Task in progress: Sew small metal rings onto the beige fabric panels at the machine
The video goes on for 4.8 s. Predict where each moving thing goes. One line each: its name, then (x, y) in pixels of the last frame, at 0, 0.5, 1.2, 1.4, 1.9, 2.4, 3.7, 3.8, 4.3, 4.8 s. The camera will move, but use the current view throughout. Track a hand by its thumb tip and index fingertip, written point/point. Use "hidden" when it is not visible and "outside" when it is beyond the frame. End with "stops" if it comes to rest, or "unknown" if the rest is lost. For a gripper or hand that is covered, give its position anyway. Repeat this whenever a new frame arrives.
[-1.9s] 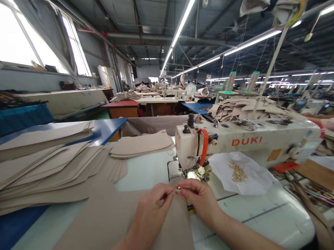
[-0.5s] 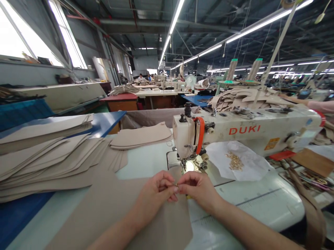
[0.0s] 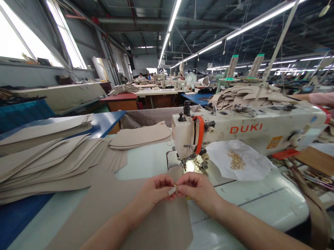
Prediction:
small beige fabric tab: (172, 191) (174, 192) (176, 186) (176, 187) (177, 187) (181, 189) (181, 183) (181, 182) (181, 185) (181, 185)
left hand: (179, 189)/(175, 189) (172, 194)/(170, 192) (177, 188)/(171, 184) (176, 187)/(171, 186) (176, 188)/(172, 187) (179, 191)/(175, 190) (179, 184)/(181, 190) stops
right hand: (176, 189)/(179, 186) (179, 196)/(180, 197) (178, 188)/(182, 187) (177, 189)/(181, 185) (183, 190)/(182, 196) (186, 191)/(183, 195) (183, 183)/(185, 187) (183, 183)/(185, 187) (194, 205)/(189, 201) (185, 206)/(186, 206)

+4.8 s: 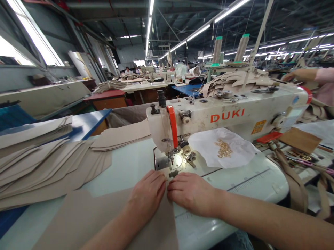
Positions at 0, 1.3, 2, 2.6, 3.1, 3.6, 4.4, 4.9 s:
beige fabric panel: (106, 222) (106, 222) (107, 225) (119, 207) (122, 197) (121, 199) (120, 202) (122, 195)
small beige fabric tab: (167, 181) (168, 180) (167, 180) (171, 166) (171, 161) (172, 161) hidden hidden
left hand: (165, 182)/(166, 187) (166, 179)/(168, 185) (164, 182)/(169, 183) (169, 168)/(173, 169) (171, 162)/(173, 164) (171, 162)/(172, 163) (168, 167)/(172, 164) (166, 167)/(171, 163)
right hand: (171, 201)/(172, 200) (170, 200)/(172, 200) (171, 196)/(171, 194) (174, 180)/(176, 179) (175, 173)/(175, 173) (176, 172)/(176, 172) (176, 183)/(175, 182) (175, 180)/(174, 178)

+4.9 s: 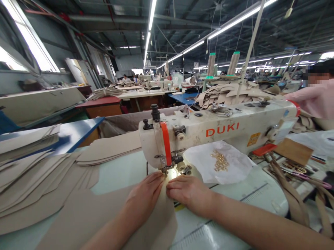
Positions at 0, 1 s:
beige fabric panel: (108, 220) (105, 227)

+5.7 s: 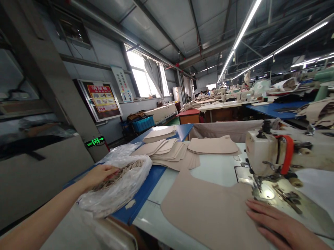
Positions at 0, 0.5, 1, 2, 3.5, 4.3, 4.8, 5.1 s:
small beige fabric tab: hidden hidden (273, 208) (253, 185) (250, 191) (252, 190) (244, 192) (244, 193)
small gold metal ring: hidden hidden hidden hidden (254, 194) (255, 217) (251, 223) (255, 210)
right hand: (258, 231)/(245, 213) (261, 227)/(246, 213) (279, 214)/(278, 220) unknown

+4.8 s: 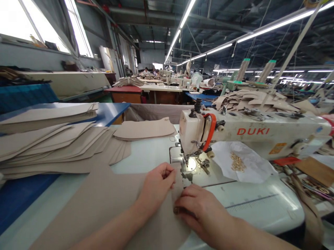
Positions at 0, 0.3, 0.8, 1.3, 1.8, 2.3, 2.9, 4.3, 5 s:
small beige fabric tab: (173, 181) (172, 182) (175, 167) (182, 173) (185, 178) (179, 179) (179, 180) (181, 177) (184, 179)
small gold metal ring: (176, 210) (181, 196) (187, 173) (189, 171) (187, 177) (182, 179) stops
left hand: (176, 172)/(174, 178) (176, 173)/(173, 178) (176, 169)/(173, 177) (179, 176)/(178, 183) (186, 179)/(181, 185) (183, 173)/(178, 180) (181, 181)/(178, 181) (179, 179)/(174, 180) (169, 182)/(173, 171)
right hand: (181, 213)/(178, 216) (180, 216)/(179, 220) (189, 173)/(188, 173) (192, 172)/(189, 172) (190, 177)/(187, 176) (182, 181)/(184, 179) (181, 180)/(183, 179) (185, 180)/(184, 181) (187, 180)/(186, 181)

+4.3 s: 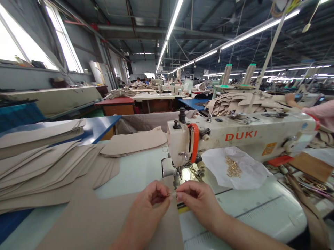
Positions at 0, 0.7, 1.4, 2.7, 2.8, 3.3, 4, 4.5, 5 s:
beige fabric panel: (109, 227) (109, 227) (109, 227) (109, 227) (109, 227) (109, 227) (119, 231) (131, 211) (129, 212)
small beige fabric tab: (174, 194) (178, 195) (175, 192) (175, 199) (175, 199) (175, 198) (178, 189) (182, 175) (181, 175)
left hand: (171, 197)/(165, 199) (162, 201)/(166, 187) (172, 194)/(175, 201) (172, 193)/(175, 198) (173, 193)/(176, 198) (175, 192)/(177, 197) (177, 191)/(180, 192) (181, 176)/(183, 179) (180, 176)/(183, 178)
right hand: (178, 197)/(177, 198) (182, 196)/(180, 197) (176, 193)/(179, 197) (178, 223)/(179, 224) (178, 223)/(179, 225) (178, 220)/(179, 221) (180, 208)/(181, 206) (185, 192)/(184, 191) (185, 191)/(185, 190)

